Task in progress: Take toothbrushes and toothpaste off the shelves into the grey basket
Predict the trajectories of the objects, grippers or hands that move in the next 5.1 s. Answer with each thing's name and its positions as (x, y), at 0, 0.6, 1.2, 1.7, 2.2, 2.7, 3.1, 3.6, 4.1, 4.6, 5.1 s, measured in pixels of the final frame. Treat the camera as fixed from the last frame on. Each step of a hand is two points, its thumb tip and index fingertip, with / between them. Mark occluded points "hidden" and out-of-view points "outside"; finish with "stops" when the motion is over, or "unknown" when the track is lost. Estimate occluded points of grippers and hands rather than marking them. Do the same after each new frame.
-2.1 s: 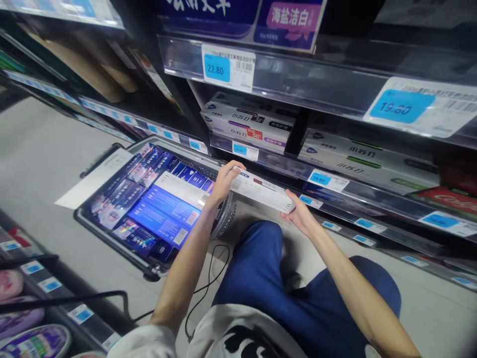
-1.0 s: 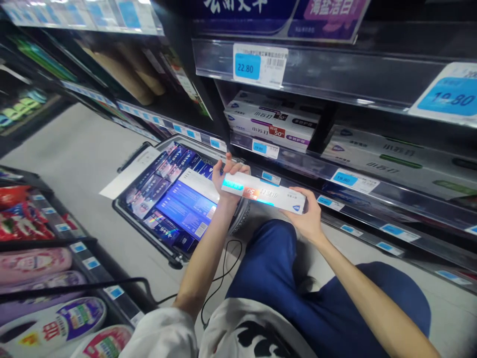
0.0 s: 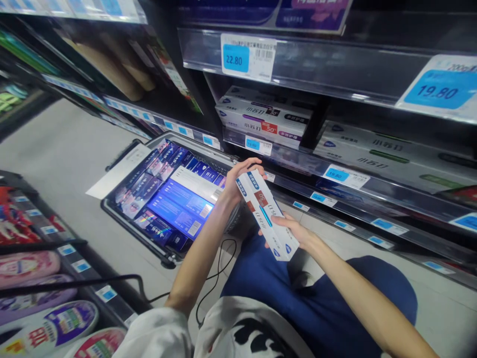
white baking soda toothpaste box: (267, 214) (267, 214) (281, 200) (280, 200) (280, 200) (288, 212) (293, 220) (285, 218) (273, 217) (273, 215) (277, 215)
left hand: (249, 159)/(260, 162) (276, 194)/(283, 177) (276, 203)/(286, 188) (277, 198)/(286, 187) (277, 198)/(286, 188) (278, 194)/(286, 184) (278, 193)/(285, 179) (278, 184)/(279, 181) (278, 189)/(284, 178) (277, 211)/(288, 192) (278, 210)/(288, 190)
right hand: (272, 219)/(261, 217) (263, 215)/(262, 210) (299, 193)/(284, 190) (298, 193)/(285, 191) (298, 193)/(284, 191) (300, 192)/(281, 194) (285, 202)/(268, 203) (290, 193)/(265, 205) (283, 204)/(277, 201) (279, 201)/(278, 200) (283, 202)/(281, 200)

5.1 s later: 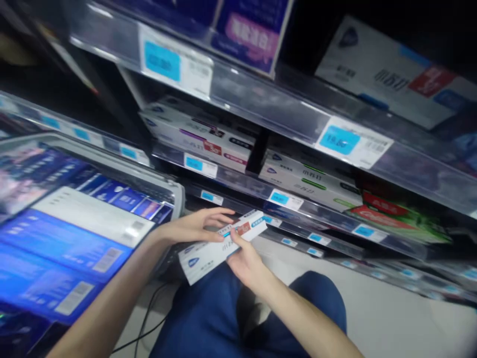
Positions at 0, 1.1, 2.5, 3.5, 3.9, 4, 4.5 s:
white baking soda toothpaste box: (223, 246) (219, 230) outside (405, 109) (409, 105) stops
left hand: (223, 241)/(235, 214) (213, 228)/(230, 212) (225, 225)/(235, 219) (227, 238)/(234, 225) (228, 240)/(234, 227) stops
right hand: (230, 229)/(228, 227) (242, 220)/(238, 216) unknown

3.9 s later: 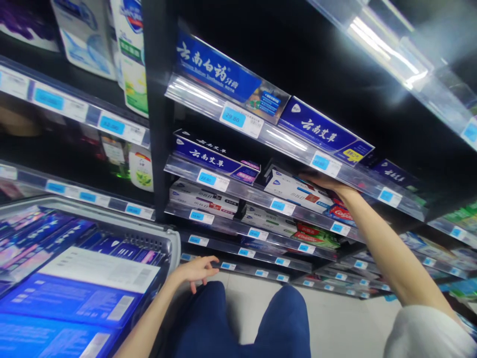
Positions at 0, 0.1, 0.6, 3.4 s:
white baking soda toothpaste box: (101, 268) (101, 268) (101, 268) (137, 244)
left hand: (219, 273)/(219, 263) (218, 273)/(218, 263) (215, 275)/(217, 265) (208, 273)/(210, 271)

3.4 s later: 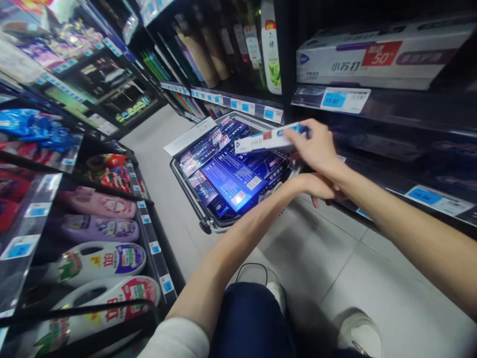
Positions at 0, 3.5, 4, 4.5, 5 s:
white baking soda toothpaste box: (270, 139) (295, 141) stops
left hand: (341, 195)/(345, 197) (297, 141)/(294, 130) unknown
right hand: (285, 133)/(291, 131) (337, 146)/(319, 158) (337, 146)/(318, 159) (335, 147)/(312, 157) (331, 148)/(317, 150)

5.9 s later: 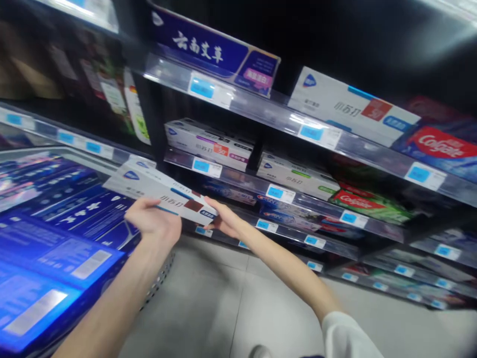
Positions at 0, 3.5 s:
left hand: (163, 197)/(152, 182) (142, 195)/(150, 195)

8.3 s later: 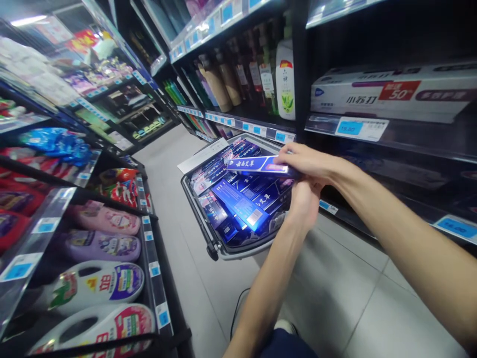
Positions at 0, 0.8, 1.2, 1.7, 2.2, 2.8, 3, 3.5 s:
dark blue-purple toothpaste box: (259, 165) (278, 170) (281, 170) (281, 172) (277, 181) (285, 168) (283, 172) (278, 172)
left hand: (316, 173)/(316, 161) (287, 169)/(287, 166) (284, 162)/(284, 158) (282, 163)/(289, 160) (273, 166)/(287, 166) (291, 161)/(287, 160) (284, 165)/(289, 164) (274, 170)/(286, 166)
right hand: (271, 161)/(276, 162) (312, 153)/(307, 175) (321, 153)/(316, 172) (319, 155)/(311, 172) (308, 203)/(297, 171) (319, 159)/(307, 172) (315, 163)/(309, 175) (311, 172)/(305, 167)

